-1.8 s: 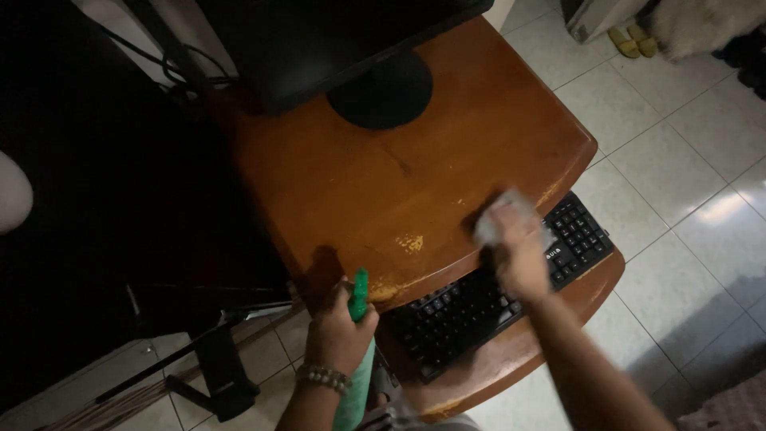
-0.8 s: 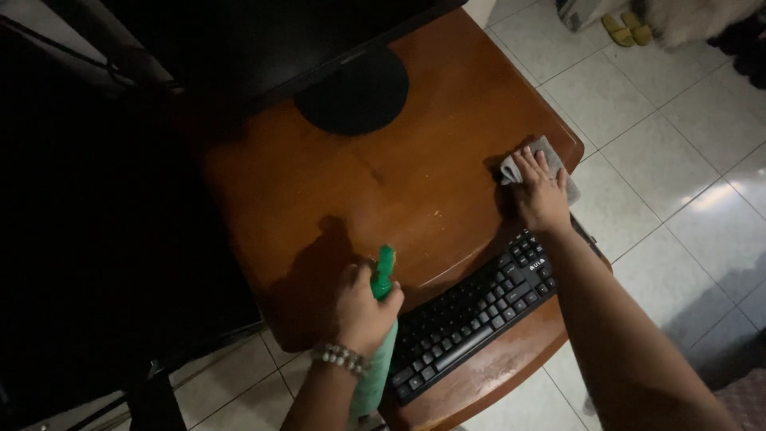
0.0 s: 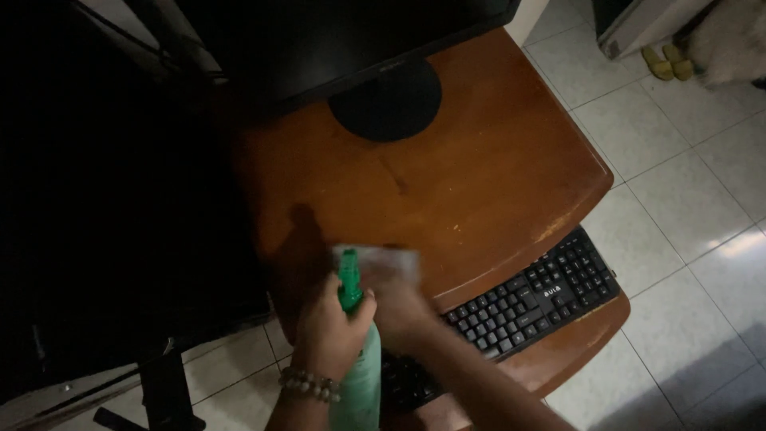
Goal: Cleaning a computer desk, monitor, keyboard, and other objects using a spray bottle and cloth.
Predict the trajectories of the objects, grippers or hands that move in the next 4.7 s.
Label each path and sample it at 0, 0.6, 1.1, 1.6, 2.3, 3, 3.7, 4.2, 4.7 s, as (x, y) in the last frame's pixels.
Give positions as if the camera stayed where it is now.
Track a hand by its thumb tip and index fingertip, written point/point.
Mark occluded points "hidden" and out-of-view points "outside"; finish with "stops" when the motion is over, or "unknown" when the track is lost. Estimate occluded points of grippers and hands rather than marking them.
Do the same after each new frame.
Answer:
green spray bottle: (363, 363) (344, 380) (332, 388) (329, 387) (327, 399) (330, 386) outside outside outside
gray cleaning cloth: (381, 266) (433, 167) (508, 199) (348, 266) (391, 239) (470, 201) (191, 166) outside (192, 161)
left hand: (372, 294)/(354, 285) (349, 307)/(323, 302) (334, 316)/(311, 311) (330, 314)/(298, 299) (328, 322)/(295, 301) (328, 318)/(299, 303) outside outside outside
right hand: (365, 308)/(362, 296) (418, 189)/(423, 173) (495, 230)/(491, 197) (329, 319)/(311, 291) (404, 267)/(397, 246) (480, 207)/(476, 189) (175, 101)/(161, 40) outside outside/(163, 21)

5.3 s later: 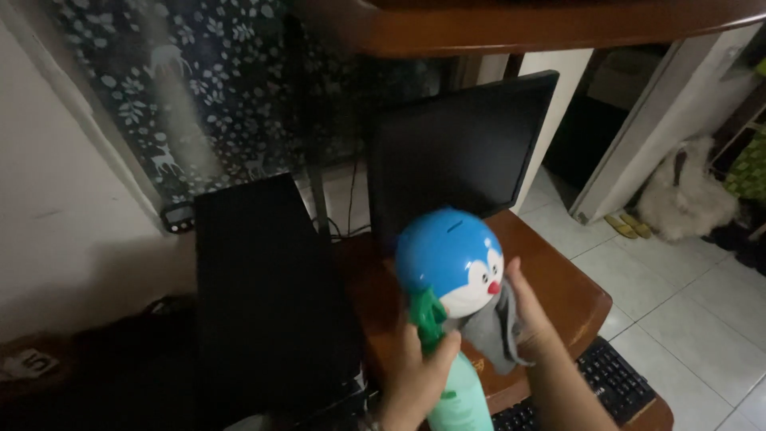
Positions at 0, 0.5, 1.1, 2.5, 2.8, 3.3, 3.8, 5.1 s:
green spray bottle: (452, 383) (456, 386) (436, 402) (488, 269) (435, 265) (354, 191) (324, 163) (343, 186)
gray cleaning cloth: (493, 328) (463, 333) (437, 346) outside (563, 104) (474, 33) (401, 18) (398, 17)
blue Doraemon coin bank: (450, 273) (421, 283) (389, 299) (458, 296) stops
left hand: (454, 334)/(433, 305) (446, 344)/(428, 336) (421, 355)/(393, 340) (545, 140)/(501, 140) (486, 128)/(454, 139) (390, 85)/(379, 97) (348, 82)/(348, 90) (373, 95)/(372, 101)
right hand: (519, 259)/(470, 271) (475, 270)/(434, 275) (448, 286)/(414, 285) outside (639, 94)/outside (493, 40)/(487, 56) (386, 21)/(394, 14) (392, 32)/(388, 13)

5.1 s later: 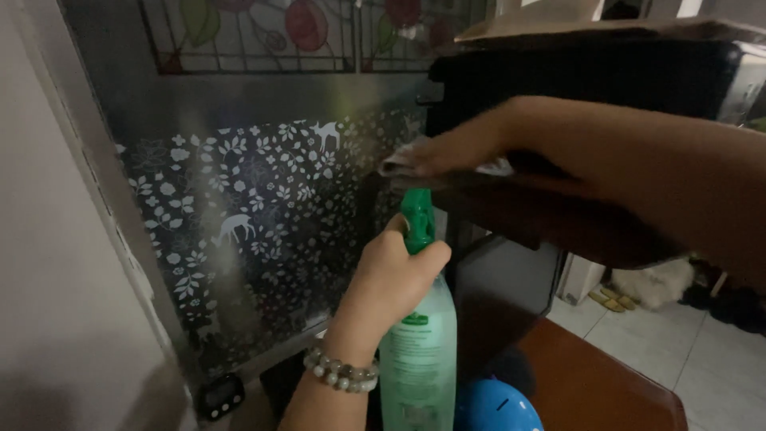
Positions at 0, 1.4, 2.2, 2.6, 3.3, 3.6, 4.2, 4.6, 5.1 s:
green spray bottle: (418, 329) (586, 295) (619, 311) (642, 298) outside outside outside (754, 253) (761, 241)
gray cleaning cloth: (413, 162) (691, 136) (613, 173) (648, 152) (673, 171) (670, 182) (687, 155) (656, 142) (663, 147)
left hand: (439, 245)/(425, 244) (611, 282)/(586, 268) (650, 289)/(621, 256) (673, 267)/(639, 236) outside/(753, 279) outside/(745, 264) outside/(748, 228) (761, 203)/(728, 206) outside/(732, 189)
right hand: (415, 177)/(399, 156) (716, 148)/(701, 139) (637, 185)/(632, 170) (666, 164)/(665, 154) (691, 168)/(678, 158) (678, 204)/(674, 188) (695, 167)/(691, 142) (671, 137)/(657, 126) (675, 139)/(654, 132)

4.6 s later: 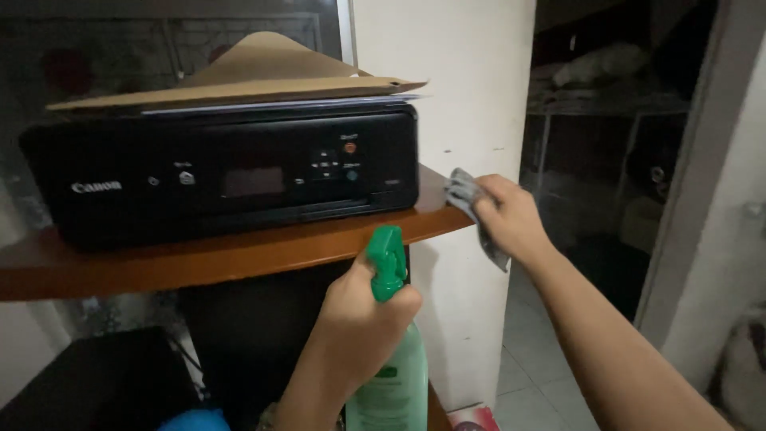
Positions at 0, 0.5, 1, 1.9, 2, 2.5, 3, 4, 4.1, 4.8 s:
green spray bottle: (390, 357) (432, 344) (442, 344) (506, 320) (509, 320) (501, 313) (470, 332) (452, 321) (452, 319) (446, 323)
gray cleaning cloth: (469, 204) (457, 210) (440, 198) (448, 223) (458, 222) (395, 200) (355, 198) (414, 260) (425, 257) (431, 253)
left hand: (411, 289)/(400, 288) (449, 279)/(435, 269) (460, 275)/(441, 260) (509, 255)/(472, 246) (514, 252)/(477, 241) (508, 242)/(467, 245) (476, 256)/(444, 274) (452, 229)/(425, 250) (453, 230)/(428, 250) (446, 245)/(421, 260)
right hand: (481, 198)/(475, 185) (464, 201)/(453, 192) (446, 190)/(431, 189) (453, 215)/(428, 211) (462, 216)/(438, 210) (402, 194)/(384, 195) (366, 197)/(350, 195) (426, 249)/(404, 255) (436, 245)/(404, 249) (448, 250)/(425, 254)

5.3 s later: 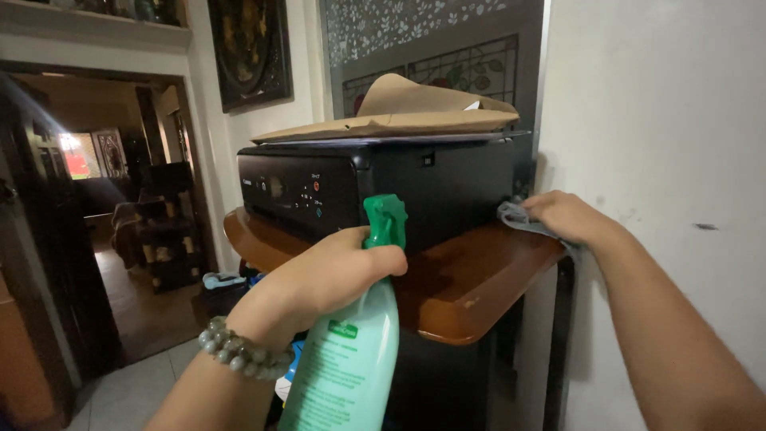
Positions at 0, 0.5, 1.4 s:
gray cleaning cloth: (522, 218) (464, 276) (485, 244)
right hand: (529, 214)/(517, 213) (472, 271)/(438, 259) (488, 240)/(463, 237)

